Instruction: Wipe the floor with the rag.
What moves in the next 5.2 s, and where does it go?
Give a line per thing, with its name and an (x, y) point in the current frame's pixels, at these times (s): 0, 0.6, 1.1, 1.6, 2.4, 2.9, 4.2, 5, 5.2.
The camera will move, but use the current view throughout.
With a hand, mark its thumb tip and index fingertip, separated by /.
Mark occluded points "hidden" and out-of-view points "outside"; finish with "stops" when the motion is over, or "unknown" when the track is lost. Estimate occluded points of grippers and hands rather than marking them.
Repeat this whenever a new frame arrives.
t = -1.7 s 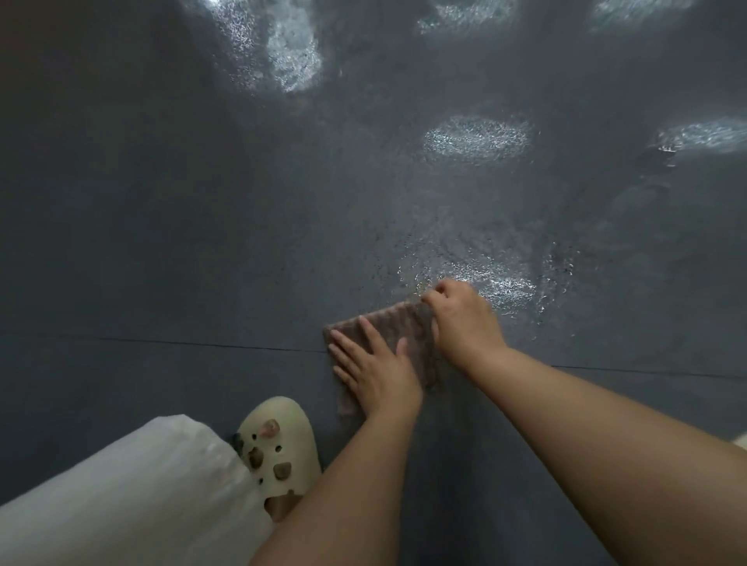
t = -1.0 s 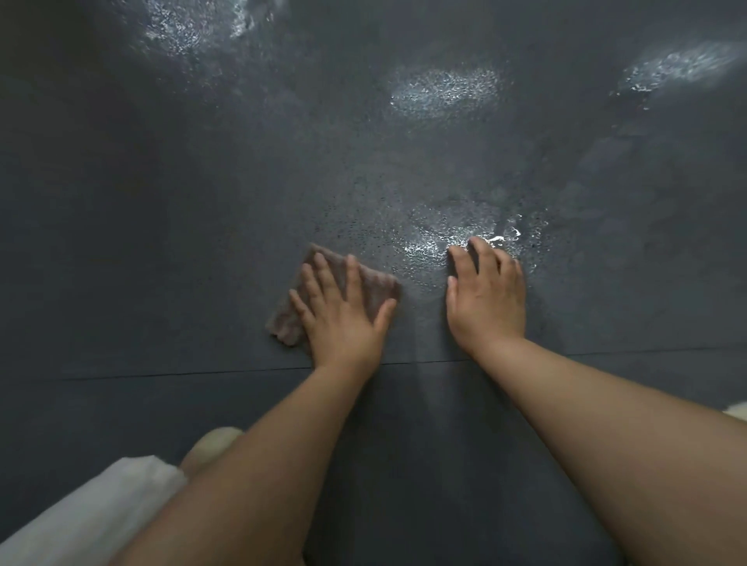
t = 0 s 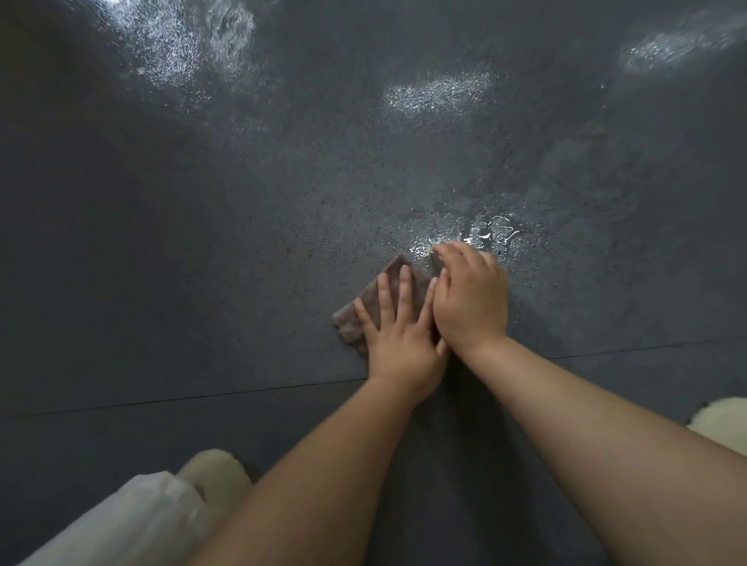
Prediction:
brown folded rag: (394, 313) (378, 298) (302, 222) (471, 157) (481, 211) (443, 295) (631, 113) (607, 160) (689, 167)
left hand: (452, 322)/(432, 272) (299, 337)/(269, 248) (301, 336)/(249, 247) (301, 339)/(257, 250) (296, 294)/(280, 241) (380, 229)/(382, 181) (462, 283)/(415, 185) (468, 277)/(452, 203) (459, 299)/(441, 228)
right hand: (443, 270)/(434, 253) (338, 315)/(349, 280) (266, 233)/(253, 194) (438, 146)/(455, 107) (446, 210)/(455, 168) (399, 323)/(408, 279) (596, 105)/(625, 74) (575, 161)/(587, 121) (654, 159)/(679, 126)

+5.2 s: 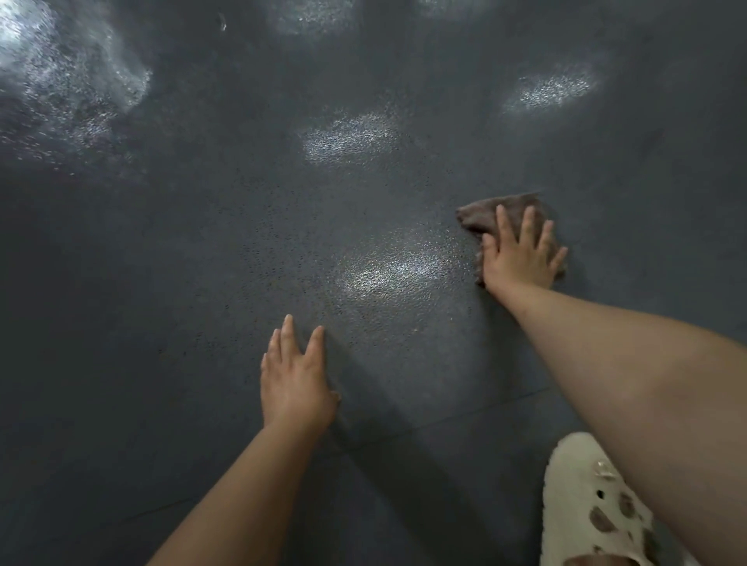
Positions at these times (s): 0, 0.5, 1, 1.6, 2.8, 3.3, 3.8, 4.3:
brown folded rag: (515, 239) (392, 343) (492, 335) (564, 389) (500, 325) (570, 376) (530, 272) (593, 342)
left hand: (338, 380)/(314, 312) (317, 415)/(298, 349) (372, 462)/(358, 386) (546, 496)/(538, 383) (541, 332)/(497, 289) (609, 418)/(580, 380) (556, 297)/(540, 255) (555, 310)/(562, 274)
right hand: (488, 234)/(503, 206) (363, 370)/(363, 339) (478, 348)/(472, 308) (615, 416)/(591, 390) (601, 318)/(599, 280) (610, 321)/(602, 287) (615, 305)/(613, 279) (595, 340)/(582, 321)

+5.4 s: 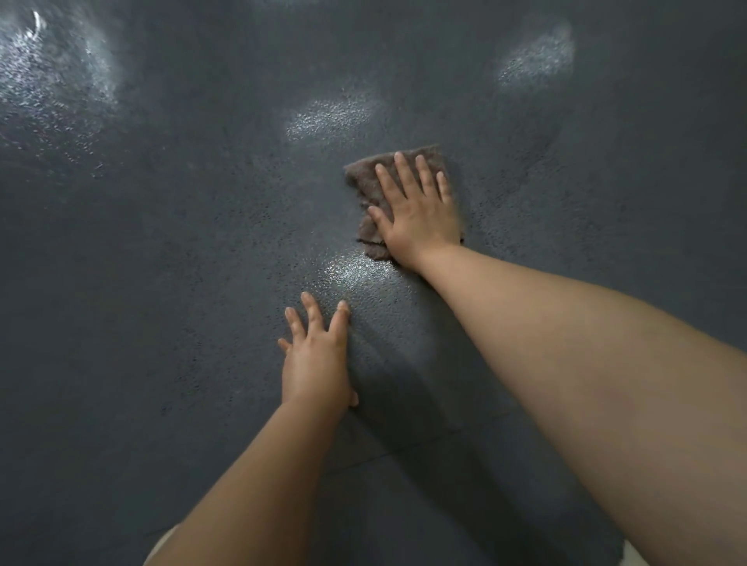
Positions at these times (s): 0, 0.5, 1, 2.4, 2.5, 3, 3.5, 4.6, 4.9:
brown folded rag: (404, 202) (536, 182) (410, 292) (536, 230) (544, 225) (566, 266) (529, 381) (365, 388) (320, 447)
left hand: (354, 396)/(339, 295) (354, 397)/(339, 296) (354, 395)/(339, 293) (354, 399)/(341, 294) (354, 398)/(341, 295) (354, 397)/(341, 294) (352, 400)/(339, 294) (291, 437)/(263, 362) (264, 517)/(221, 415)
right hand: (373, 204)/(384, 160) (506, 174)/(530, 144) (383, 306)/(382, 262) (515, 230)/(527, 190) (523, 223)/(538, 183) (542, 262)/(563, 226) (495, 378)/(514, 347) (326, 399)/(340, 346) (303, 497)/(299, 446)

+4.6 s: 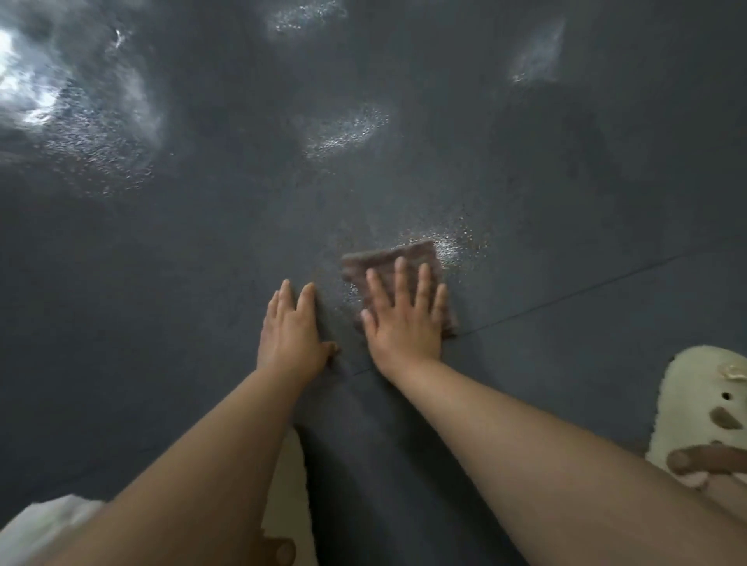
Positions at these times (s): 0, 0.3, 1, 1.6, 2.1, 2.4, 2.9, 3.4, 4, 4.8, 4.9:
brown folded rag: (397, 294) (360, 350) (301, 282) (465, 280) (314, 361) (285, 362) (329, 327) (105, 452) (1, 565) (143, 418) (139, 405)
left hand: (335, 339)/(308, 277) (316, 407)/(275, 324) (310, 402)/(276, 324) (296, 414)/(262, 334) (257, 430)/(221, 374) (263, 434)/(219, 377) (170, 455)/(170, 403) (70, 503)/(59, 449) outside/(20, 530) (192, 414)/(155, 374) (191, 404)/(149, 361)
right hand: (363, 305)/(373, 260) (349, 386)/(342, 357) (279, 308)/(266, 270) (441, 288)/(449, 251) (278, 389)/(287, 350) (277, 398)/(278, 365) (288, 333)/(308, 296) (185, 456)/(187, 424) (133, 498)/(145, 454) (164, 380)/(177, 365) (148, 376)/(169, 366)

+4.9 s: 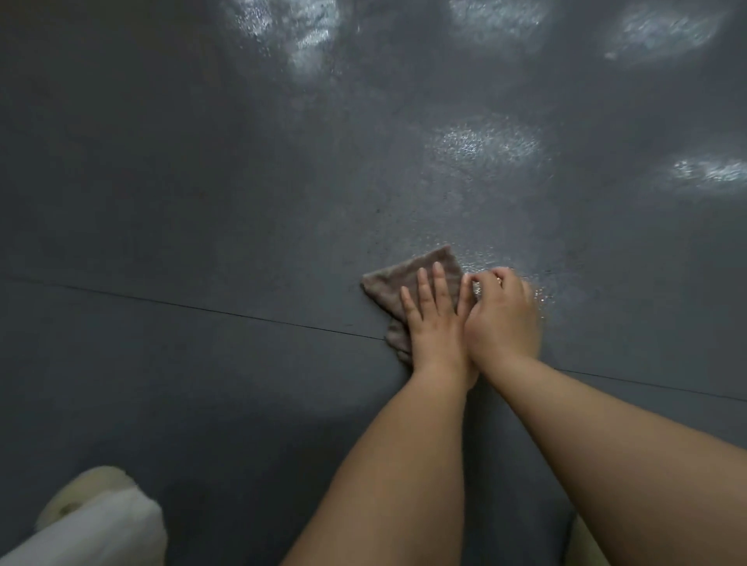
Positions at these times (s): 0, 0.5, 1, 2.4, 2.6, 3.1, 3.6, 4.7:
brown folded rag: (420, 301) (254, 266) (317, 248) (125, 357) (167, 318) (40, 425) (243, 387) (362, 397)
left hand: (471, 326)/(461, 267) (312, 269)/(280, 233) (364, 264)/(354, 218) (180, 326)/(141, 306) (227, 318)/(199, 276) (76, 370)/(27, 388) (294, 405)/(279, 354) (390, 454)/(390, 411)
right hand: (479, 282)/(477, 281) (415, 303)/(414, 283) (378, 293)/(393, 273) (255, 338)/(257, 295) (252, 341)/(259, 298) (256, 339)/(259, 297) (274, 334)/(271, 308) (422, 354)/(433, 329)

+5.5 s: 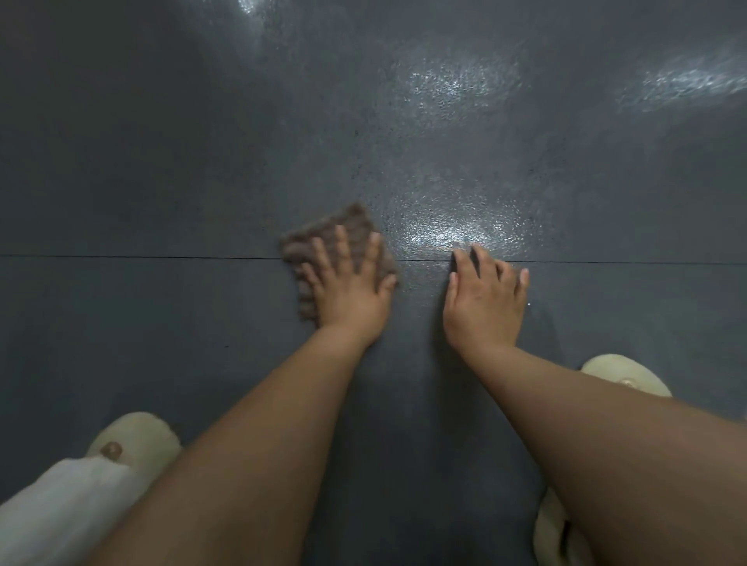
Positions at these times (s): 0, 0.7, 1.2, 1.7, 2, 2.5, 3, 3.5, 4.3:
brown folded rag: (338, 261) (293, 238) (467, 304) (478, 316) (473, 300) (476, 300) (628, 269) (585, 292) outside
left hand: (392, 272)/(370, 227) (346, 235)/(311, 203) (498, 338)/(492, 283) (489, 361)/(470, 305) (463, 334)/(452, 281) (478, 324)/(459, 268) (509, 334)/(498, 281) (571, 319)/(559, 257) (736, 332)/(744, 276)
right hand: (456, 274)/(461, 247) (492, 276)/(502, 248) (527, 263)/(519, 252) (595, 371)/(563, 352) (492, 352)/(478, 327) (494, 348)/(467, 315) (604, 302)/(605, 272) (601, 340)/(568, 305) outside/(731, 336)

